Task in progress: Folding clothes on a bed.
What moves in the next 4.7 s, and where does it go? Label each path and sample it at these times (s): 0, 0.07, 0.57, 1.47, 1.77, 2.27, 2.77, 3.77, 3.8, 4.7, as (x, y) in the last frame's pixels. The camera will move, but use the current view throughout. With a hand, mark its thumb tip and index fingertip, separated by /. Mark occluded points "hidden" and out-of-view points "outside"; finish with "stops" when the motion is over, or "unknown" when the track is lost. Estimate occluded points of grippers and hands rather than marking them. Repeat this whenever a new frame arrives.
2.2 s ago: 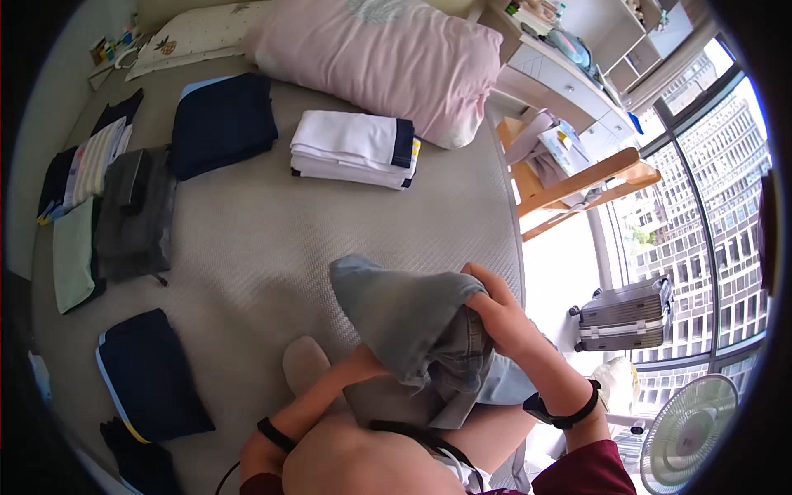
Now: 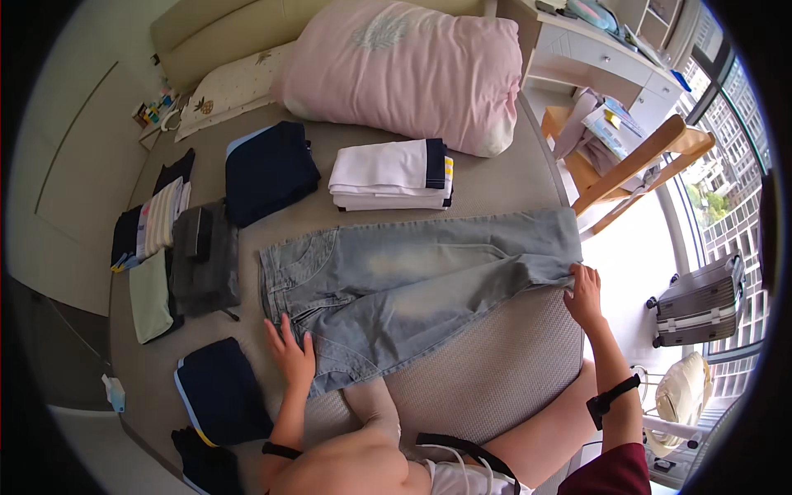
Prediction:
light blue jeans: (402, 287) (401, 287) (419, 299) (470, 282) (420, 280) (419, 290) (415, 292) (415, 296) (415, 295) (425, 301)
left hand: (308, 336)/(287, 315) (309, 342)/(284, 324) (286, 330)/(269, 309) (284, 352)/(256, 348) (287, 338)/(259, 335) (284, 344)/(262, 343) (286, 353)/(263, 347) stops
right hand: (568, 293)/(572, 275) (571, 292)/(573, 278) (583, 354)/(582, 350) (620, 344)/(622, 344) (595, 351)/(595, 350) (565, 288)/(566, 289) (574, 257)/(566, 253) (575, 247)/(576, 258) (575, 248)/(578, 258) (611, 228)/(610, 232)

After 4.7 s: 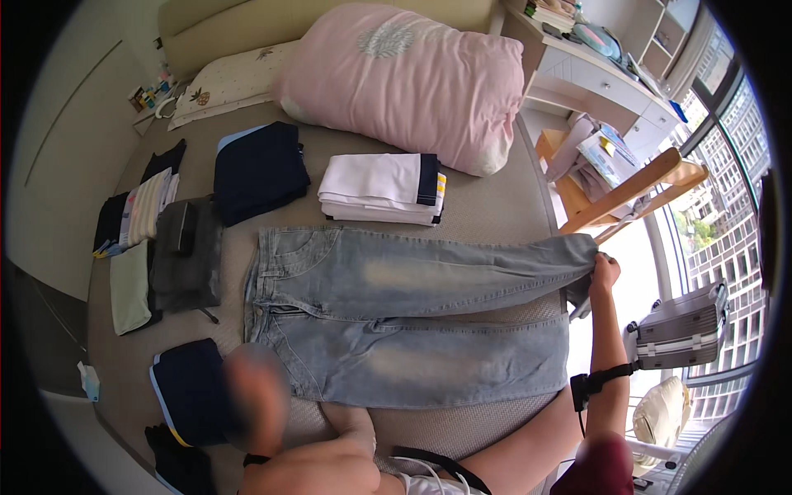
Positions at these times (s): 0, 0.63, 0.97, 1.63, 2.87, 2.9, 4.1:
light blue jeans: (406, 316) (392, 321) (401, 320) (402, 319) (408, 313) (404, 308) (459, 299)
right hand: (597, 254)/(597, 258) (590, 307)/(584, 310) (592, 300)/(589, 302) (594, 294)/(588, 295) (565, 290)/(564, 292) (562, 291)/(562, 294) (610, 243)/(605, 230)

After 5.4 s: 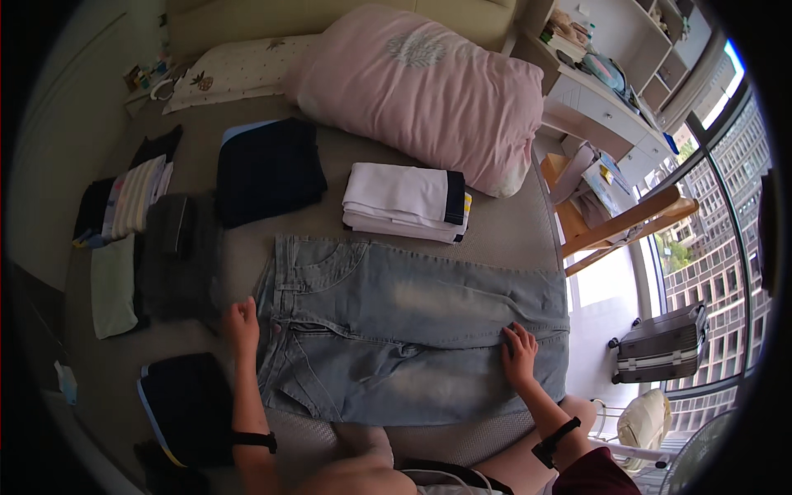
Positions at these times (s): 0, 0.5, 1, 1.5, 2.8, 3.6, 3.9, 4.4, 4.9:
light blue jeans: (408, 337) (389, 338) (396, 342) (374, 349) (386, 362) (379, 358) stops
left hand: (252, 300)/(243, 304) (249, 304)/(242, 308) (214, 336)/(213, 339) (177, 357)/(176, 359) (353, 367)/(357, 344) (240, 310)/(222, 297) (234, 318)/(222, 304) (379, 381)/(380, 372) (368, 369)/(367, 361)
right hand: (503, 350)/(506, 331) (473, 346)/(452, 318) (440, 363)/(423, 333) (391, 379)/(370, 352) (614, 317)/(594, 316) (656, 266)/(644, 255) (628, 305)/(615, 313) (512, 337)/(510, 329) (507, 337)/(503, 329)

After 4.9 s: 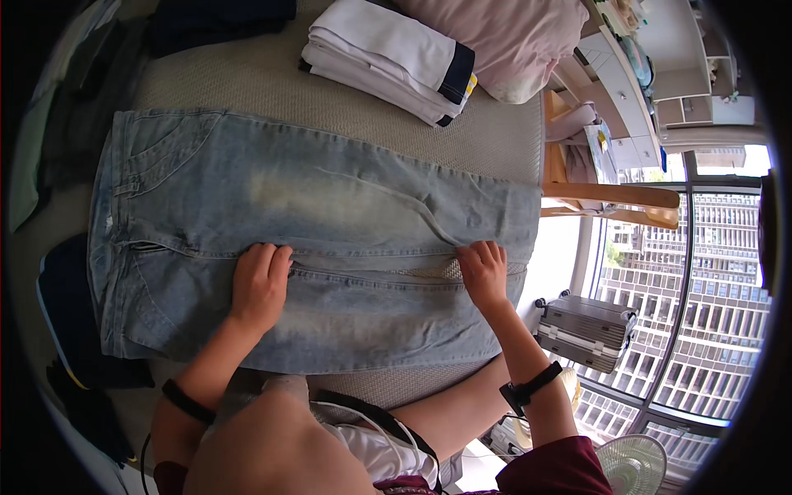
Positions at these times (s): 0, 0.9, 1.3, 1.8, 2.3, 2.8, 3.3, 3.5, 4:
light blue jeans: (309, 245) (306, 248) (305, 245) (310, 245) (311, 247) (313, 246) (316, 249) (335, 254) (341, 259)
left hand: (288, 263)/(289, 252) (279, 258)/(279, 245) (276, 256)/(276, 253) (273, 255)/(275, 247) (271, 264)/(275, 253) (266, 266)/(270, 264) (281, 193)/(281, 178) (308, 126)/(315, 113) (329, 143)/(317, 145)
right hand: (463, 260)/(463, 249) (435, 264)/(435, 254) (433, 255)/(432, 248) (449, 250)/(455, 240) (437, 272)/(448, 255) (466, 247)/(470, 243) (428, 268)/(429, 256) (415, 273)/(419, 262) (416, 270)/(417, 260)

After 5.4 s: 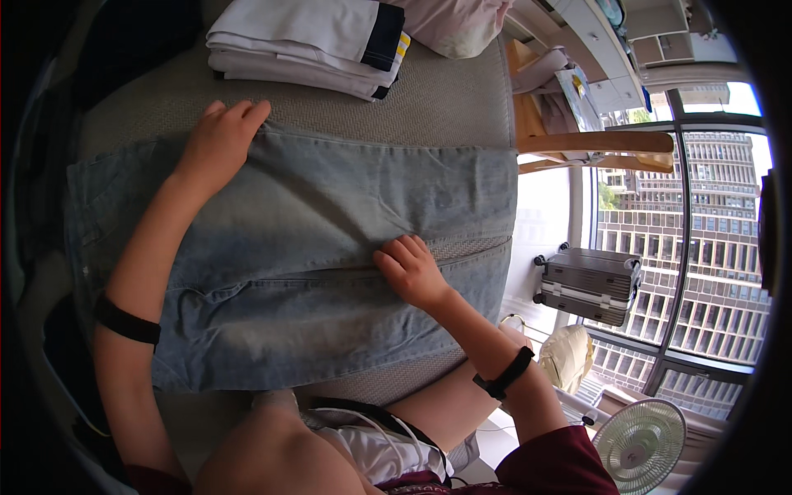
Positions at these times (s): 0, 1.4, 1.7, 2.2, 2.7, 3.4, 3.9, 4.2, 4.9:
light blue jeans: (295, 262) (281, 262) stops
left hand: (247, 123)/(257, 114) (244, 275)/(253, 274) (243, 273)/(250, 274) (238, 271)/(247, 274) (237, 271)/(246, 274) (240, 274)/(252, 274) (242, 279)/(272, 266) (241, 279)/(267, 266) (243, 282)/(243, 282)
right hand: (385, 267)/(376, 255) (408, 245)/(400, 239) (446, 236)/(438, 229) (489, 241)/(491, 236) (493, 239)/(494, 231) (548, 207)/(548, 200) (521, 240)/(524, 232) (475, 237)/(454, 241) (489, 222)/(481, 221)

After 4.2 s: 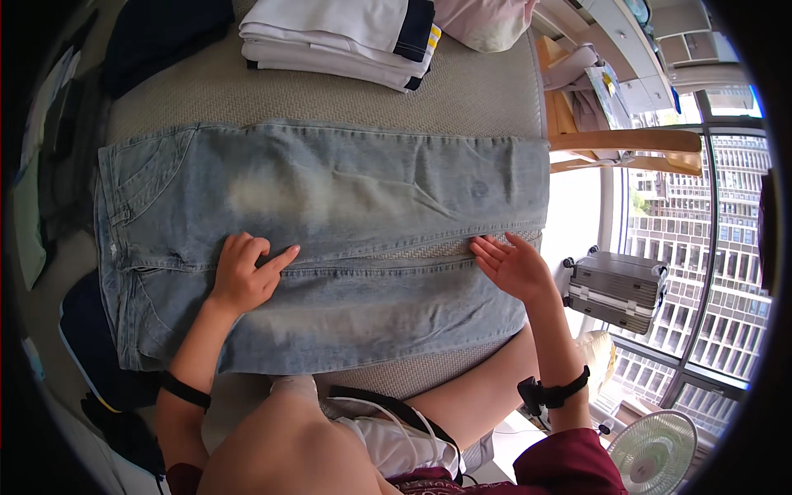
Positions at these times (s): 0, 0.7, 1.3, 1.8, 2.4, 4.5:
light blue jeans: (316, 250) (313, 250) (312, 250) (315, 250) (312, 251) (394, 243)
left hand: (271, 263)/(298, 251) (273, 266)/(274, 265) (273, 266)/(271, 268) (274, 265)/(272, 267) (272, 268)/(274, 263) (450, 161)/(443, 164)
right hand: (508, 233)/(487, 236) (522, 218)/(514, 217) (530, 208)/(515, 201) (532, 211)/(517, 206) (470, 227)/(475, 200) (465, 233)/(483, 222)

